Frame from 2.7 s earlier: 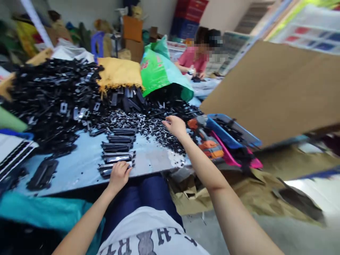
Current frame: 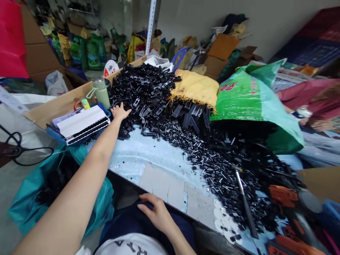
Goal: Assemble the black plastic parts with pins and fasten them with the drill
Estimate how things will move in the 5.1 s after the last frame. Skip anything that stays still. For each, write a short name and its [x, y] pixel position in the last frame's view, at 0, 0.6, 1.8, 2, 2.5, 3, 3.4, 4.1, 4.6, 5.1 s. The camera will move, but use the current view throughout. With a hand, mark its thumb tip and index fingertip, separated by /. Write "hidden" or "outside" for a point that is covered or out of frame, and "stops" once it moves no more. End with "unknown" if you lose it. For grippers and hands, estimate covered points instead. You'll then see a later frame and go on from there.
wide black plastic bar: hidden hidden [182, 193] [186, 192] [184, 193] [185, 195] [185, 194] [172, 180] [171, 186] [166, 182]
short black plastic link: hidden hidden [169, 177] [177, 176] [176, 171] [173, 180] [179, 181] [165, 195] hidden hidden
long black plastic strip: hidden hidden hidden hidden hidden hidden hidden hidden [219, 187] [188, 206]
left hand: [131, 111]/[122, 104] [144, 122]/[144, 122] [165, 183]/[167, 183] [169, 182]/[173, 177] [173, 174]/[176, 171] [179, 184]/[181, 175] [182, 185]/[185, 175] [172, 181]/[179, 178] [192, 190]/[197, 178] [179, 191]/[182, 186]
right hand: [140, 206]/[138, 197] [170, 145]/[168, 142] [183, 183]/[191, 173] [183, 184]/[191, 174] [183, 186]/[192, 176] [190, 182]/[182, 172] [185, 189]/[184, 173] [243, 156]/[248, 155] [244, 193]/[234, 181] [192, 212]/[194, 206]

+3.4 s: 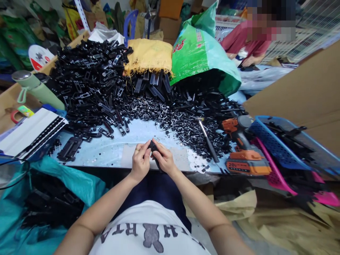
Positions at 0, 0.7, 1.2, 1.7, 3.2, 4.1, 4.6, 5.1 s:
wide black plastic bar: [157, 156] [150, 151] [145, 155] [145, 154] [150, 155] [148, 155] [155, 160] [152, 160]
short black plastic link: [149, 147] [147, 164] hidden hidden [142, 163] [142, 164] hidden hidden
long black plastic strip: hidden hidden [179, 138] [166, 164] [172, 160] stops
small metal pin: hidden hidden hidden hidden [167, 130] [160, 154] hidden hidden
left hand: [149, 149]/[151, 141] [149, 151]/[155, 146] [161, 150]/[162, 139] [155, 156]/[158, 152] [154, 127]/[155, 126] [138, 159]/[140, 154] [155, 157]/[151, 158] [151, 151]/[145, 155]
right hand: [154, 152]/[151, 139] [200, 107]/[204, 105] [193, 133]/[186, 128] [167, 167]/[169, 162] [168, 135]/[166, 134] [160, 161]/[157, 155] [165, 166]/[174, 161] [153, 168]/[155, 155]

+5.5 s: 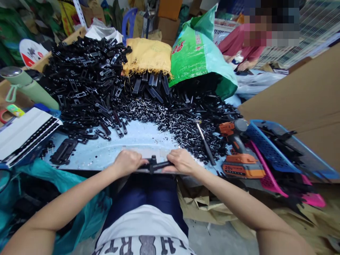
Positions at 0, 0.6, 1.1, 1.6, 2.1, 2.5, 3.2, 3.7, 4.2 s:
wide black plastic bar: [150, 164] [151, 150] [140, 132] stops
long black plastic strip: [164, 165] [156, 154] [141, 135] hidden hidden hidden hidden hidden hidden
wide black plastic bar: hidden hidden [165, 82] [144, 153] [162, 160] [159, 157] [164, 159] stops
short black plastic link: hidden hidden hidden hidden [141, 149] [133, 142] [115, 145] [121, 147] [121, 147]
short black plastic link: hidden hidden hidden hidden hidden [126, 160] [131, 155] [143, 159] [151, 167]
left hand: [148, 164]/[139, 165] [155, 159]/[156, 142] [127, 121]/[123, 117] [104, 107]/[100, 107] [133, 148]/[138, 147] [126, 140]/[129, 136] [111, 146]/[113, 141] [146, 164]/[145, 164] [152, 167]/[151, 170]
right hand: [163, 176]/[171, 167] [153, 124]/[153, 121] [168, 93]/[169, 85] [148, 157]/[144, 149] [165, 165]/[163, 157] [155, 159]/[154, 150] [136, 157]/[139, 154] [145, 162]/[144, 157] [155, 166]/[154, 165]

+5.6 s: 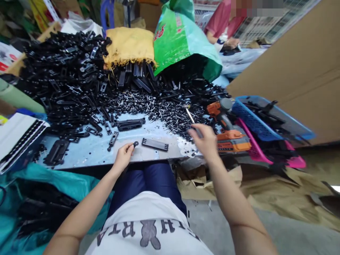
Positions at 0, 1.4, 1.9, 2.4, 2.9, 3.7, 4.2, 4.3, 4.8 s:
wide black plastic bar: [155, 145] [143, 143] [135, 147] [133, 149] [134, 147] [139, 143] stops
short black plastic link: [133, 146] hidden hidden hidden hidden [132, 151] stops
long black plastic strip: hidden hidden [167, 100] [153, 155] [151, 151] [162, 147] stops
small metal pin: hidden hidden hidden hidden hidden [151, 117] [157, 125] [157, 129] [153, 138]
left hand: [135, 146]/[135, 144] [141, 147]/[149, 144] [140, 149]/[143, 145] [151, 159]/[147, 147] [150, 150]/[147, 139] [124, 135]/[125, 133] [127, 145]/[130, 141] stops
right hand: [192, 135]/[194, 126] [163, 100]/[164, 96] [166, 109]/[167, 105] [154, 157]/[158, 153] [154, 151]/[158, 148] [155, 120]/[153, 120] [157, 127]/[156, 126] [157, 130]/[157, 129] [154, 141]/[151, 140]

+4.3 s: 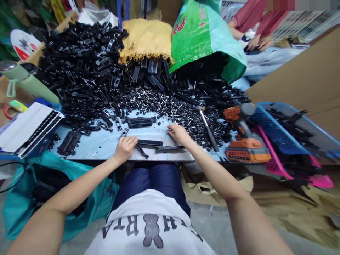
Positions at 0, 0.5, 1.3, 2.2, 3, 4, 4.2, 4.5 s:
wide black plastic bar: [149, 142] [150, 143] [150, 145] [164, 191] [140, 127] stops
short black plastic link: [124, 134] [124, 134] [124, 134] [124, 134] hidden [141, 137] [143, 137] [146, 140]
long black plastic strip: [171, 149] [171, 149] [172, 147] [176, 201] hidden hidden hidden hidden
wide black plastic bar: hidden hidden hidden hidden [182, 94] [154, 143] [156, 143] [158, 144]
small metal pin: [168, 129] [164, 138] hidden hidden hidden hidden hidden hidden
left hand: [137, 143]/[140, 140] [136, 145]/[140, 139] [161, 152]/[159, 142] [153, 166]/[153, 162] [133, 127]/[131, 120] [140, 137]/[141, 131] [145, 141]/[146, 133] [146, 143]/[149, 135]
right hand: [168, 130]/[168, 129] [166, 141]/[162, 140] [164, 151]/[162, 142] [180, 188]/[176, 177] [183, 98]/[184, 89] [152, 132]/[147, 128] [150, 138]/[146, 129] [153, 142]/[148, 132]

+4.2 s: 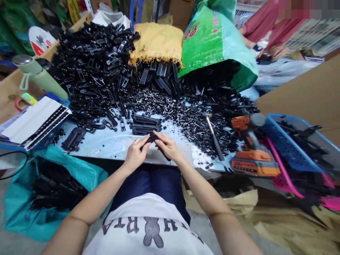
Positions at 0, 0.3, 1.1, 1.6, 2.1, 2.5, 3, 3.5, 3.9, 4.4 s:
short black plastic link: [148, 140] [151, 143] [151, 138] hidden hidden hidden hidden hidden hidden [147, 157]
wide black plastic bar: [160, 147] [162, 148] [156, 146] [152, 147] [154, 147] [148, 148] [149, 149] [147, 151] [157, 148] [157, 148]
long black plastic strip: hidden hidden hidden hidden hidden [183, 125] [167, 160] [168, 156] [176, 154] [177, 154]
left hand: [149, 144]/[151, 136] [150, 146]/[154, 139] [150, 141]/[154, 134] [143, 143]/[143, 135] [154, 154]/[162, 152] [155, 152]/[158, 146] [159, 153]/[160, 148] [159, 160]/[158, 150] [170, 134]/[172, 131] [144, 136]/[143, 134]
right hand: [155, 142]/[151, 132] [158, 146]/[153, 135] [155, 147]/[157, 132] [160, 128]/[159, 119] unknown

